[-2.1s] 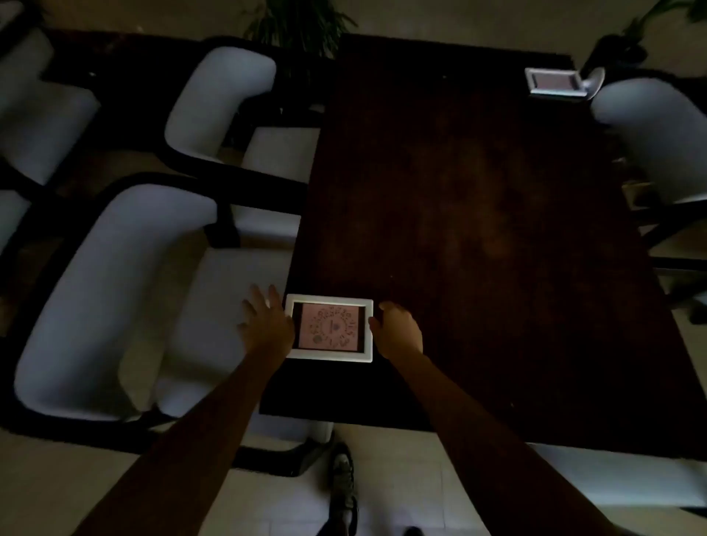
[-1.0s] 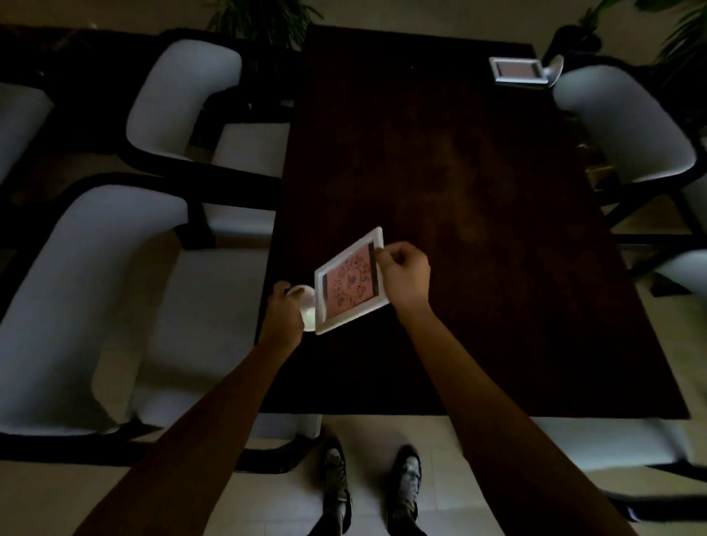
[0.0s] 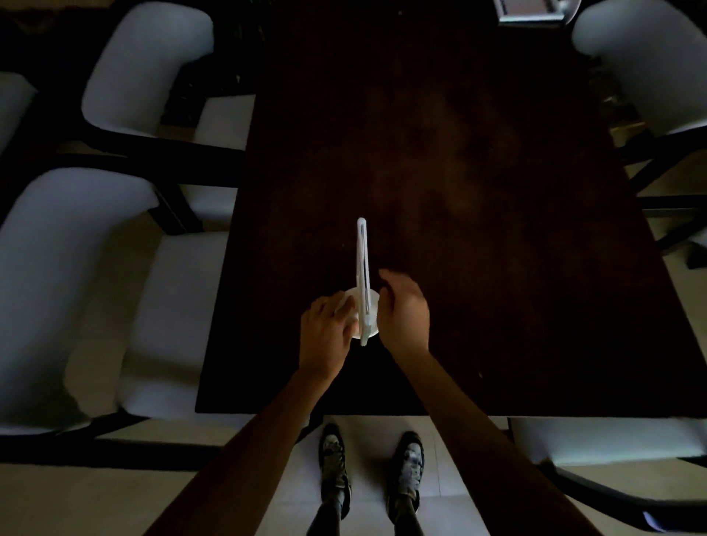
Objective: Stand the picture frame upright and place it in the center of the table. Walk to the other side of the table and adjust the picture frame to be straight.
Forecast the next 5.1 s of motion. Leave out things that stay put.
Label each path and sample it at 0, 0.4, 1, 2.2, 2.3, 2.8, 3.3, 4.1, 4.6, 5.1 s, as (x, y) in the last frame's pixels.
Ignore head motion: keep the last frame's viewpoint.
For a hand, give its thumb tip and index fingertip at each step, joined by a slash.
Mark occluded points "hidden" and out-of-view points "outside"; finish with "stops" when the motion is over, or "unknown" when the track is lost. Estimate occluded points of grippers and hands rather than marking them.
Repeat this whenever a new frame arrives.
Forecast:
white picture frame with pink drawing: (362, 287) (393, 282) (448, 278) (468, 275) (469, 275) (488, 291) (488, 291) hidden hidden hidden
left hand: (355, 333)/(353, 305) (381, 322)/(377, 300) (430, 320)/(427, 296) (455, 317)/(447, 294) (458, 318)/(449, 288) (467, 348)/(448, 342) outside outside outside outside
right hand: (385, 288)/(380, 273) (391, 325)/(393, 294) (447, 322)/(446, 290) (478, 315)/(472, 288) (479, 315)/(475, 284) (549, 345)/(560, 302) outside outside outside outside

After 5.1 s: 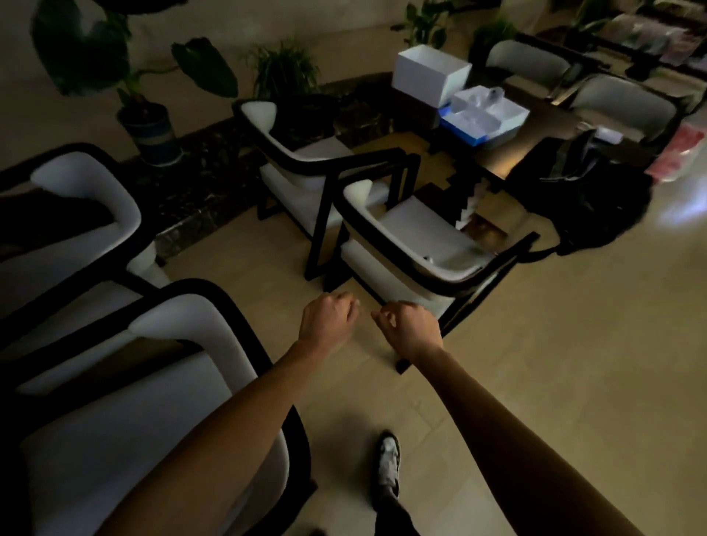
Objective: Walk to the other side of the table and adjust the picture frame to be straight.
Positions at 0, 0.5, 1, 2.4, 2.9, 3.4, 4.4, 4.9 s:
left hand: (354, 297)/(349, 305) (320, 220)/(316, 231) (246, 160)/(240, 169) outside outside outside outside outside
right hand: (374, 309)/(381, 317) (340, 215)/(347, 225) (262, 154)/(271, 164) (1, 109)/(20, 115) outside outside outside outside

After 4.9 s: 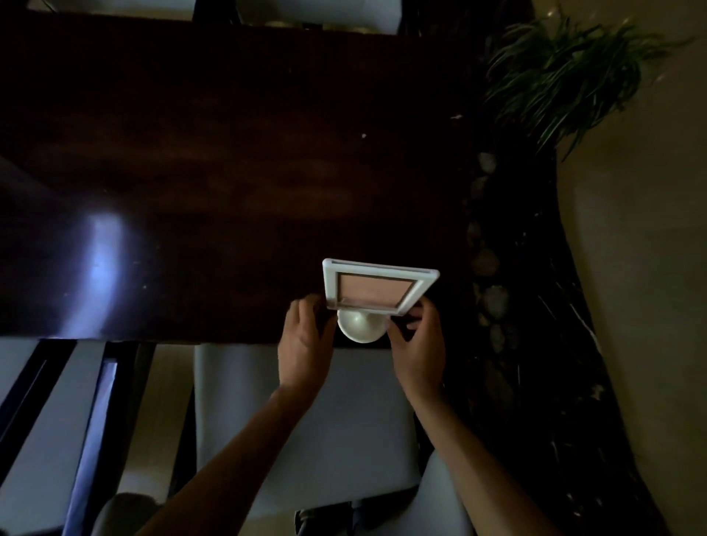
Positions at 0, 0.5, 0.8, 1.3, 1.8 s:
white picture frame with plain pink insert: (374, 291) (371, 275) (374, 234) (377, 162) (375, 121)
left hand: (333, 318)/(322, 302) (346, 342)/(345, 308) (351, 295)/(348, 260) (356, 228)/(354, 196) (353, 187)/(352, 169)
right hand: (386, 321)/(410, 301) (365, 345)/(387, 313) (364, 297)/(385, 259) (367, 225)/(385, 196) (365, 189)/(383, 165)

